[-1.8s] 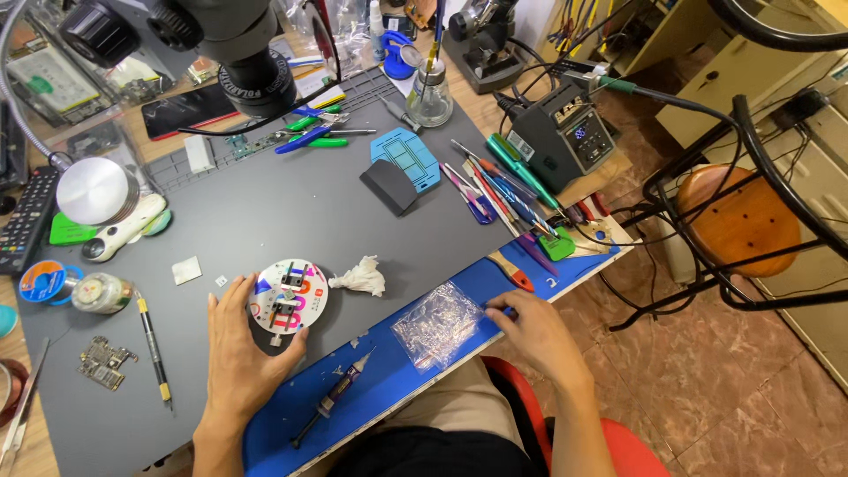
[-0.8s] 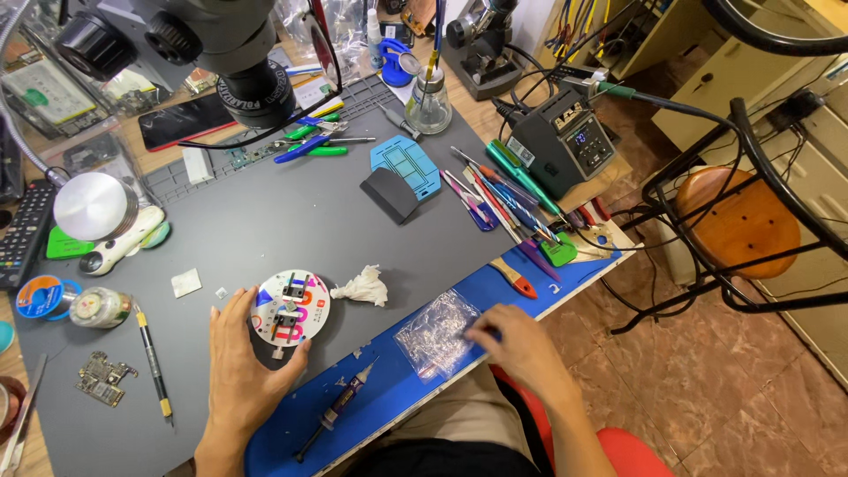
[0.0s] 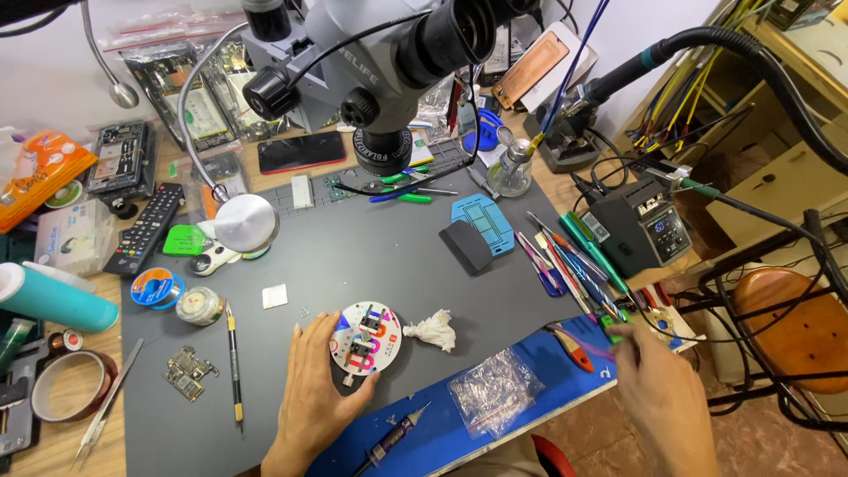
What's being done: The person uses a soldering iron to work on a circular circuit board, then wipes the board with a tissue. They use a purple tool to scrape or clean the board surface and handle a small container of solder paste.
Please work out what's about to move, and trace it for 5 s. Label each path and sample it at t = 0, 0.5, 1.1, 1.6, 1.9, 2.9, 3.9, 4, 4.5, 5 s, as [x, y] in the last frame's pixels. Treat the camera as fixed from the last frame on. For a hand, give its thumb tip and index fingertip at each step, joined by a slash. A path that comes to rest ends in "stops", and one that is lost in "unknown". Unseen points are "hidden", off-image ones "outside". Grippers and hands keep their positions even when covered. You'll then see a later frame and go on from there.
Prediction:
purple toothbrush: [591, 347] [603, 237] [551, 169] [550, 171] [546, 171] [419, 348] [406, 349] [407, 339] [406, 341] [408, 354]
right hand: [625, 345]/[610, 338] [616, 247]/[613, 246] [558, 173]/[551, 171] [558, 176]/[553, 173] [554, 178]/[549, 171] [434, 361]/[430, 347] [417, 358]/[417, 357] [419, 347]/[416, 347] [416, 352]/[417, 350] [418, 361]/[420, 362]

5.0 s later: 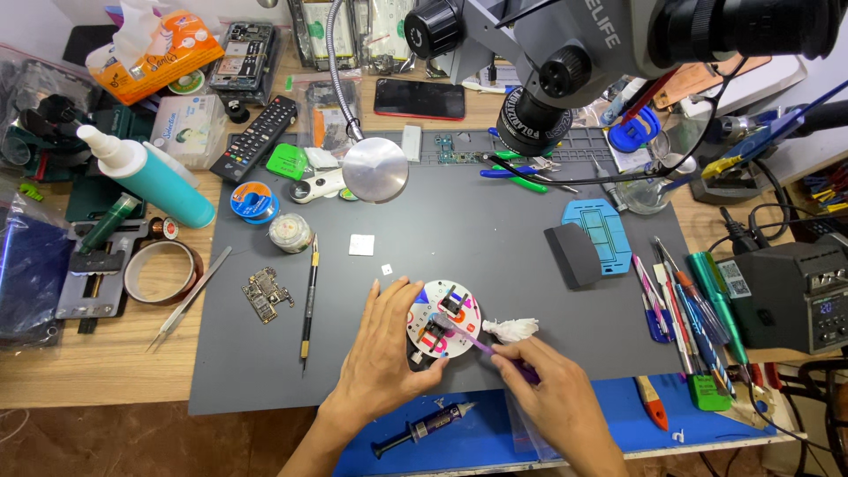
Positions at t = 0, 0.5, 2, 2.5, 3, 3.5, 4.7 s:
right hand: [496, 361]/[495, 362] [503, 360]/[501, 348] [498, 364]/[492, 358] [499, 358]/[496, 347] [509, 357]/[505, 346] [508, 362]/[505, 353] [500, 359]/[499, 355]

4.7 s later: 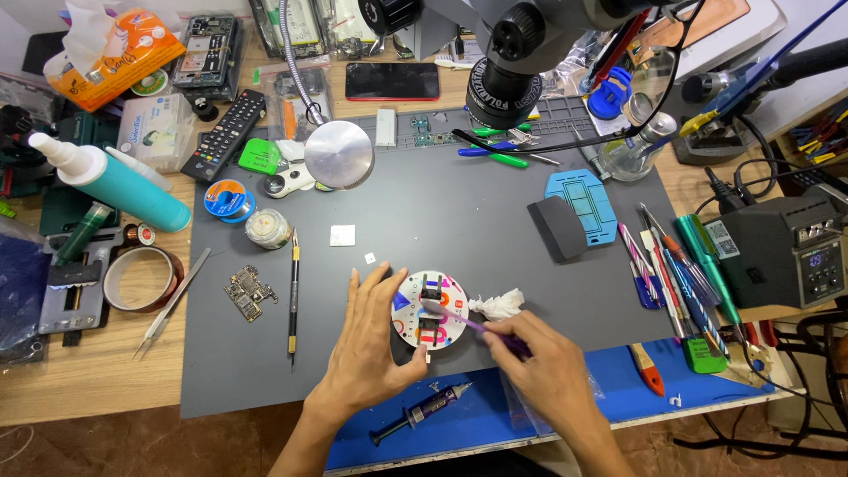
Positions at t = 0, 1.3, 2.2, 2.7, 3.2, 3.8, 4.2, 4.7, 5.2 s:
purple toothbrush: [477, 327] [536, 305] [464, 351] [471, 336] [489, 331] [501, 330] [497, 320] [483, 300] [482, 301]
left hand: [424, 343]/[408, 272] [429, 354]/[413, 274] [435, 355]/[409, 274] [437, 351]/[405, 276] [446, 349]/[408, 281] [447, 346]/[438, 314] stops
right hand: [488, 339]/[487, 335] [526, 334]/[538, 303] [469, 357]/[473, 348] [470, 357]/[479, 338] [504, 355]/[497, 328] [512, 352]/[504, 327] [494, 337]/[495, 317] [486, 312]/[483, 303] [482, 317]/[483, 305]

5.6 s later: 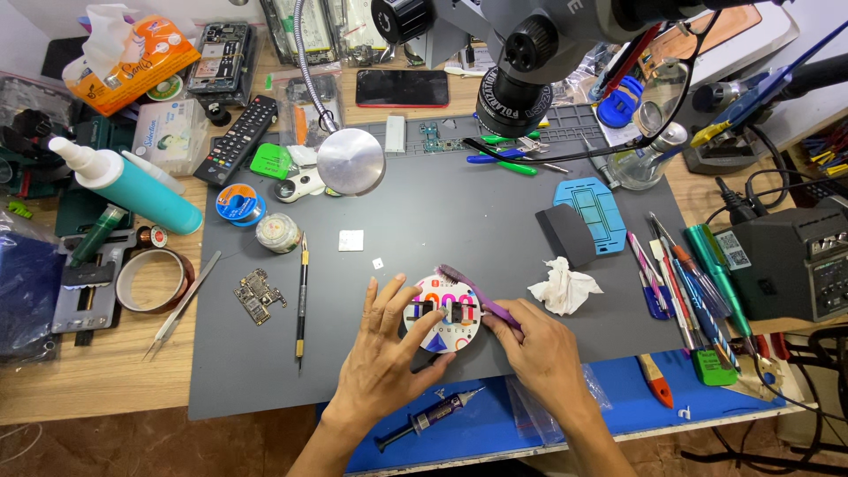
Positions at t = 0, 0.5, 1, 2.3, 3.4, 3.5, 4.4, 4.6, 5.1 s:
purple toothbrush: [492, 306] [489, 289] [483, 353] [524, 339] [492, 353] [485, 351] [519, 283] [521, 299] [521, 299]
left hand: [453, 353]/[441, 314] [452, 350]/[420, 283] [446, 350]/[414, 281] [447, 349]/[424, 289] [449, 348]/[413, 290] [450, 347]/[416, 294] [403, 314]/[402, 308] [394, 310]/[371, 334] [287, 250]/[260, 210]
right hand: [488, 319]/[484, 307] [488, 302]/[488, 293] [499, 382]/[490, 364] [533, 362]/[532, 340] [504, 377]/[502, 362] [492, 374]/[492, 362] [511, 309]/[498, 278] [467, 318]/[459, 306] [459, 318]/[454, 302]

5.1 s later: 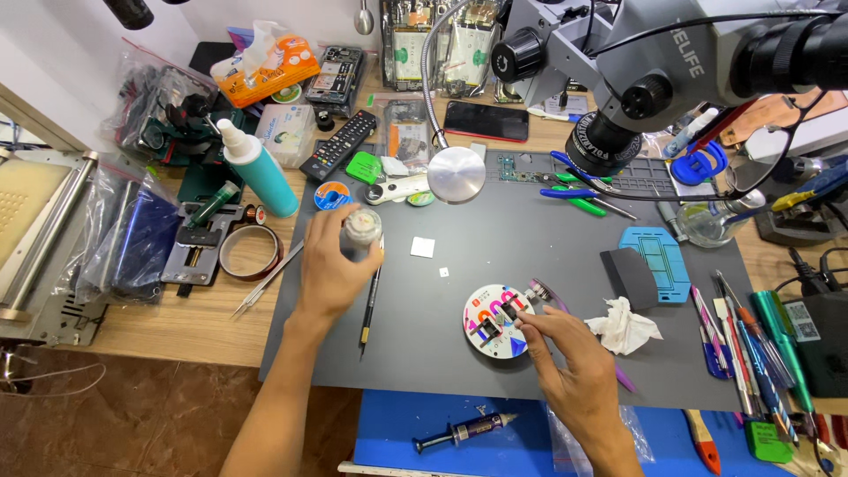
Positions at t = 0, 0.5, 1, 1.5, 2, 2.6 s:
small solder paste jar: [362, 237] [466, 350] [464, 332] [443, 319] [494, 250] [495, 234]
clear solder paste jar lid: [362, 224] [479, 349] [487, 331] [536, 286] [550, 258] [550, 258]
left hand: [373, 245]/[359, 206] [468, 375]/[464, 326] [444, 337]/[451, 299] [420, 305]/[439, 303] [498, 268]/[477, 219] [494, 259]/[490, 204]
right hand: [527, 332]/[525, 317] [481, 344]/[474, 336] [487, 357]/[487, 294] [537, 308]/[534, 269] [752, 360]/[748, 352] [752, 384]/[747, 382]

